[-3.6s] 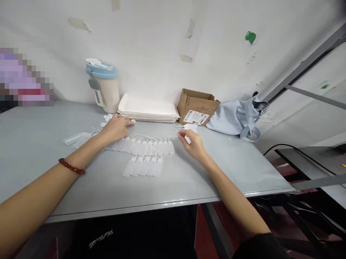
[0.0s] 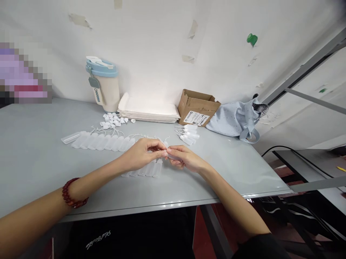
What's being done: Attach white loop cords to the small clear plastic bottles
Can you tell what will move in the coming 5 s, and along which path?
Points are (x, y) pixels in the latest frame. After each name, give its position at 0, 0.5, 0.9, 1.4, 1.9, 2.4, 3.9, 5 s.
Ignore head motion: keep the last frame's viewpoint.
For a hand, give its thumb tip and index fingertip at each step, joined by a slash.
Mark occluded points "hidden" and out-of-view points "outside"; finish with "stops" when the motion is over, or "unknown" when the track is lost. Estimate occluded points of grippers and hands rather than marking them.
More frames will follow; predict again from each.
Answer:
small clear plastic bottle with cord: (171, 153) (172, 154) (172, 155) (172, 154) (171, 155) (170, 145) stops
small white plastic cap: (165, 151) (165, 152) (166, 152) (165, 152) (166, 153) (160, 143) (162, 143) (164, 145)
left hand: (169, 153)/(168, 155) (167, 154)/(168, 152) (169, 153)/(168, 155) (166, 155)/(169, 153) (168, 153)/(168, 156) (164, 142)/(158, 149) (166, 142)/(159, 152) (165, 146)/(164, 148)
right hand: (166, 149)/(170, 159) (167, 146)/(169, 159) (168, 145)/(170, 159) (168, 143)/(170, 157) (167, 144)/(168, 158) (168, 147)/(167, 141) (170, 145)/(167, 144) (170, 144)/(169, 154)

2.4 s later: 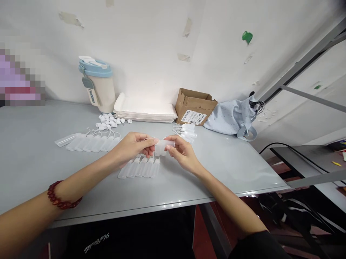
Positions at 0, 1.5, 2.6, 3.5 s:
left hand: (161, 142)/(155, 150) (163, 142)/(156, 152) (163, 147)/(162, 148) (161, 144)/(159, 152)
right hand: (166, 147)/(164, 141) (168, 145)/(164, 144) (167, 144)/(167, 155) (167, 146)/(164, 150)

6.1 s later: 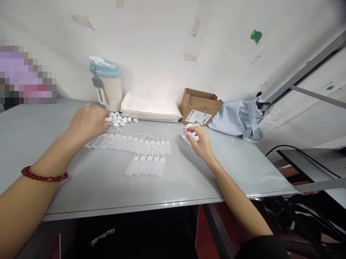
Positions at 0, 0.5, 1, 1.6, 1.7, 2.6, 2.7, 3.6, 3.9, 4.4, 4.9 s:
small clear plastic bottle with cord: (168, 147) (168, 148) (171, 145) (170, 144) (170, 144) (168, 143) (168, 143) (169, 139) (169, 139) (169, 141) (170, 142)
small white plastic cap: (108, 119) (129, 121) (141, 127) (157, 136) (158, 136) (162, 138) (162, 138) (162, 138) (162, 139) (163, 140) (163, 142)
left hand: (108, 121)/(107, 117) (130, 123)/(128, 122) (144, 129)/(141, 130) (159, 136)/(156, 139) (160, 136)/(157, 141) (163, 137)/(162, 142) (163, 137)/(162, 142) (162, 136)/(161, 140) (164, 140)/(161, 140) (164, 138)/(162, 140) (166, 142)/(164, 144)
right hand: (186, 133)/(185, 131) (168, 160)/(166, 140) (171, 152)/(168, 139) (168, 154)/(171, 135) (168, 155)/(170, 135) (174, 151)/(166, 139) (174, 150)/(166, 138) (177, 138)/(171, 138) (177, 137)/(172, 141) (173, 143)/(169, 140) (174, 144)/(170, 143)

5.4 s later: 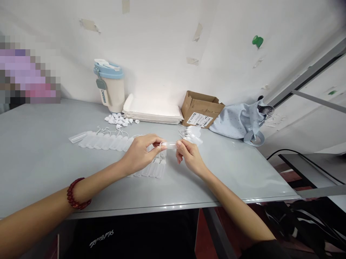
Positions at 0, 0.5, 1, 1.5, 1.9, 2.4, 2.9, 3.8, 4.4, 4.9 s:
small clear plastic bottle with cord: (171, 145) (172, 142) (172, 145) (171, 146) (171, 144) (172, 145) (187, 129) (196, 130) hidden hidden
small white plastic cap: (164, 145) (165, 141) (165, 144) (165, 146) (163, 143) (164, 144) (181, 128) hidden hidden hidden
left hand: (166, 146)/(167, 147) (167, 142)/(165, 146) (166, 144)/(165, 151) (165, 148)/(167, 148) (166, 141)/(161, 151) (166, 143)/(164, 150) (154, 132)/(154, 133) (126, 117)/(127, 117) (117, 125)/(120, 125) (119, 126)/(117, 127)
right hand: (176, 141)/(178, 154) (177, 143)/(172, 143) (177, 144)/(173, 147) (176, 141)/(179, 154) (173, 147)/(170, 142) (175, 146)/(171, 147) (192, 129)/(188, 126) (203, 126)/(200, 120) (193, 130)/(189, 130) (190, 132)/(186, 133)

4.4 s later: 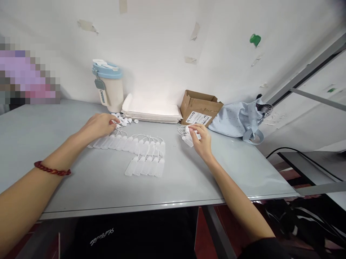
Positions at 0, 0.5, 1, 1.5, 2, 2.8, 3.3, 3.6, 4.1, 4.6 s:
small white plastic cap: hidden hidden (113, 120) (132, 123) (135, 124) (155, 133) (160, 136) stops
left hand: (116, 125)/(119, 124) (118, 126)/(116, 127) (115, 122)/(113, 123) (134, 124)/(131, 125) (138, 125)/(135, 127) (158, 134)/(158, 131) (160, 134)/(161, 134) (160, 134)/(160, 134) stops
right hand: (192, 129)/(187, 129) (188, 131)/(184, 132) (181, 137)/(177, 139) (170, 149)/(165, 149) (166, 156)/(161, 142) (169, 150)/(166, 134) (165, 154)/(161, 140) (168, 152)/(160, 139) (170, 152)/(159, 143) (168, 153)/(156, 152)

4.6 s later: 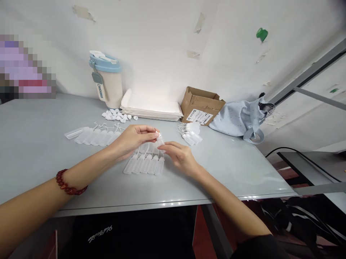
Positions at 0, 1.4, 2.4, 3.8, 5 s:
small clear plastic bottle with cord: (160, 142) (169, 144) (172, 144) (171, 144) (173, 141)
small white plastic cap: (158, 134) (163, 142) stops
left hand: (160, 134)/(160, 134) (165, 143)/(161, 141) (165, 139)/(160, 149) (168, 140)/(159, 153) (166, 144)/(164, 141)
right hand: (168, 151)/(156, 150) (172, 141)/(172, 141) (169, 145)/(171, 141) (169, 147)/(167, 142) (171, 144)/(167, 138)

